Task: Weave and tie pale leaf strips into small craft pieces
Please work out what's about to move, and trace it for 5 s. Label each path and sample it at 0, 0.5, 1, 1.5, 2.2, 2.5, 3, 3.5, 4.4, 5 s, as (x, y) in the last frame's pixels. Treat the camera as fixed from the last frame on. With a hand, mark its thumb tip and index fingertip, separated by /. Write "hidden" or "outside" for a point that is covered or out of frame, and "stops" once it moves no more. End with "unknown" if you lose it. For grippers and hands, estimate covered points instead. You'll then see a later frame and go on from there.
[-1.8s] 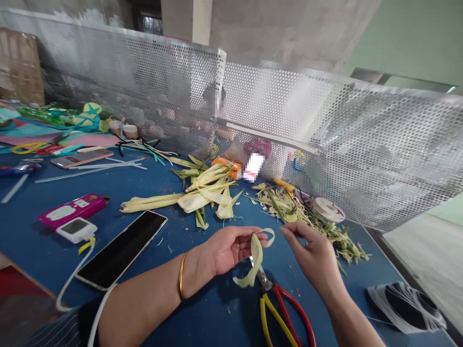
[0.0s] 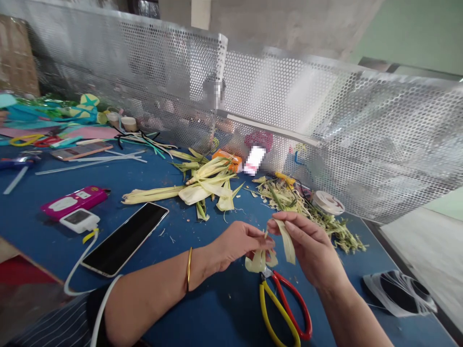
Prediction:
pale leaf strip weaving: (263, 249) (255, 244) (259, 251) (252, 225) (249, 230) (249, 222) (255, 239) (248, 243) stops
left hand: (282, 241)/(277, 251) (261, 222)/(263, 224) (267, 229)/(267, 233) (253, 216)/(256, 211) (260, 221)/(261, 213) (257, 217)/(259, 209) (268, 240)/(270, 244) unknown
right hand: (284, 221)/(274, 217) (264, 236)/(262, 225) (282, 217)/(280, 214) (253, 238)/(259, 242) (249, 249)/(247, 255) (257, 231)/(261, 239) (264, 227)/(262, 231) (257, 244)/(248, 247) (261, 230)/(266, 241) (271, 221)/(271, 231)

